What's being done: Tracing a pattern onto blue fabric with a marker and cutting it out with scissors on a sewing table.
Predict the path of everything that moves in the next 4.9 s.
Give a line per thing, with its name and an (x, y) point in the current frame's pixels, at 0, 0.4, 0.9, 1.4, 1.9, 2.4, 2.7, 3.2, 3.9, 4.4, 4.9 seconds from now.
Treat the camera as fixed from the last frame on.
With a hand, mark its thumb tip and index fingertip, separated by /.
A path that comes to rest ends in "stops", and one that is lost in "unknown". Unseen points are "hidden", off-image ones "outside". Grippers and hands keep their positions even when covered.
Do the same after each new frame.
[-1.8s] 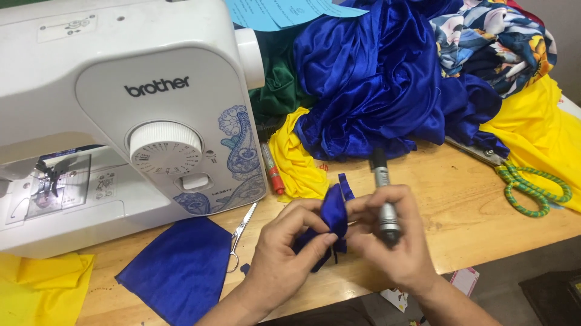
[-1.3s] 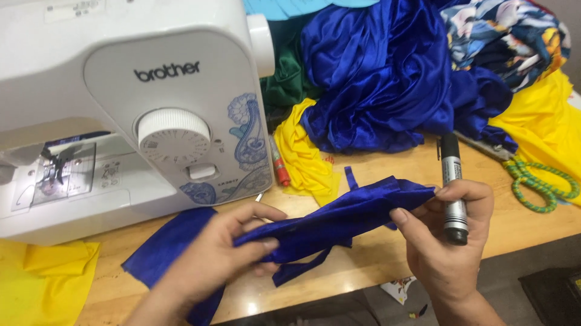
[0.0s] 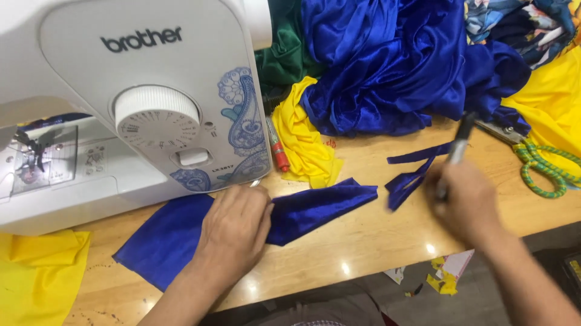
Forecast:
black and silver marker: (456, 156) (417, 155) (416, 166) stops
long blue satin fabric piece: (309, 210) (303, 233) (302, 242) (314, 224) (316, 218) (310, 212) (310, 210) (305, 234) (308, 242) (314, 241) (304, 245)
thin tapered blue fabric scrap: (407, 190) (423, 183) (436, 174) stops
black marker cap: (467, 126) (401, 140) (395, 146) stops
left hand: (267, 204)/(263, 208) (288, 290)/(292, 286) (257, 236)/(250, 238) (254, 225)/(263, 218) (271, 255)/(276, 254) (256, 246)/(264, 241) (276, 250)/(272, 253) (292, 233)/(290, 236) (303, 223)/(289, 239) (311, 222)/(296, 243) (299, 214)/(309, 236)
right hand: (434, 185)/(435, 184) (430, 196)/(416, 173) (343, 209)/(351, 209) (380, 182)/(384, 173) (293, 276)/(296, 243) (300, 237)/(303, 236) (283, 262)/(284, 231) (315, 223)/(313, 213) (322, 222)/(330, 221) (332, 211)/(348, 218) (308, 234)/(312, 223)

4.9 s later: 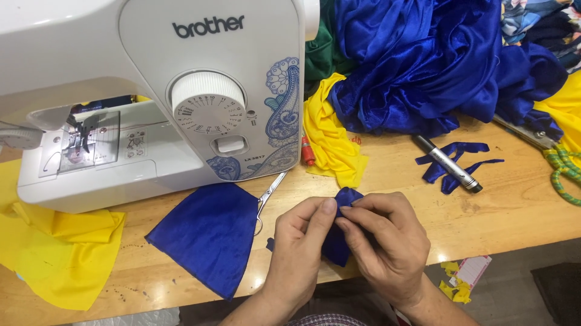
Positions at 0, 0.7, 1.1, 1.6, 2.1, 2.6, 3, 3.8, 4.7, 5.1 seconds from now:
long blue satin fabric piece: (338, 231) (345, 224) (347, 229) (312, 239) (355, 227) (345, 218) (330, 239) (402, 238) (342, 220) (327, 220)
left hand: (333, 202)/(342, 223) (333, 208)/(336, 211) (316, 196)/(323, 203) (373, 206)/(350, 211) (342, 251)/(368, 184) (333, 226)/(327, 237) (313, 222)/(304, 205) (414, 310)/(368, 163) (327, 210)/(333, 197) (347, 250)/(345, 239)
right hand: (342, 221)/(347, 210) (352, 239)/(346, 201) (357, 232)/(360, 235) (355, 254)/(337, 236) (381, 233)/(364, 233) (365, 222)/(376, 197) (375, 237)/(386, 211) (434, 247)/(436, 191) (382, 215)/(391, 193) (380, 253)/(378, 224)

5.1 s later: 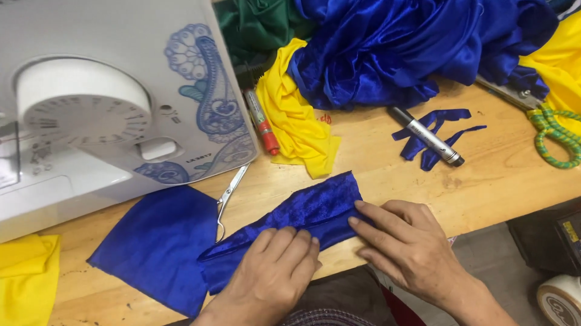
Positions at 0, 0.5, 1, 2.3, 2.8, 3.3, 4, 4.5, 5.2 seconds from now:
black and silver marker: (426, 136) (426, 136) (426, 136) (426, 136) (426, 136) (426, 136) (454, 116) (423, 191) (472, 205)
long blue satin fabric piece: (295, 222) (303, 224) (312, 226) (282, 236) (285, 227) (297, 224) (307, 204) (270, 221) (270, 221)
black marker cap: (399, 116) (399, 116) (399, 116) (399, 116) (399, 116) (399, 116) (429, 99) (369, 199) (408, 227)
left hand: (319, 256)/(316, 243) (318, 230)/(313, 234) (321, 228)/(319, 230) (344, 241)/(347, 227) (326, 242)/(337, 221) (271, 216)/(275, 203) (332, 238)/(329, 229) (400, 215)/(353, 205) (407, 231)/(393, 261)
right hand: (356, 251)/(352, 221) (383, 232)/(374, 211) (366, 239)/(353, 196) (369, 244)/(360, 220) (368, 244)/(365, 222) (327, 185)/(317, 173) (441, 125)/(457, 112) (449, 186)/(432, 178) (471, 208)/(455, 212)

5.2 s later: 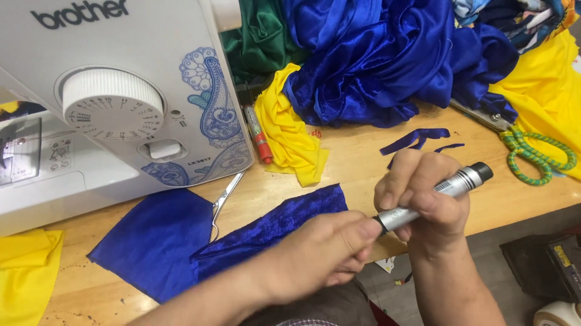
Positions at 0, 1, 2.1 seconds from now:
black and silver marker: (427, 201) (362, 207) (432, 160)
black marker cap: (378, 225) (342, 212) (319, 186)
left hand: (375, 225)/(364, 254) (355, 233)/(332, 217) (326, 200)/(300, 193)
right hand: (419, 198)/(411, 205) (416, 142)/(413, 178) (541, 119)/(479, 152)

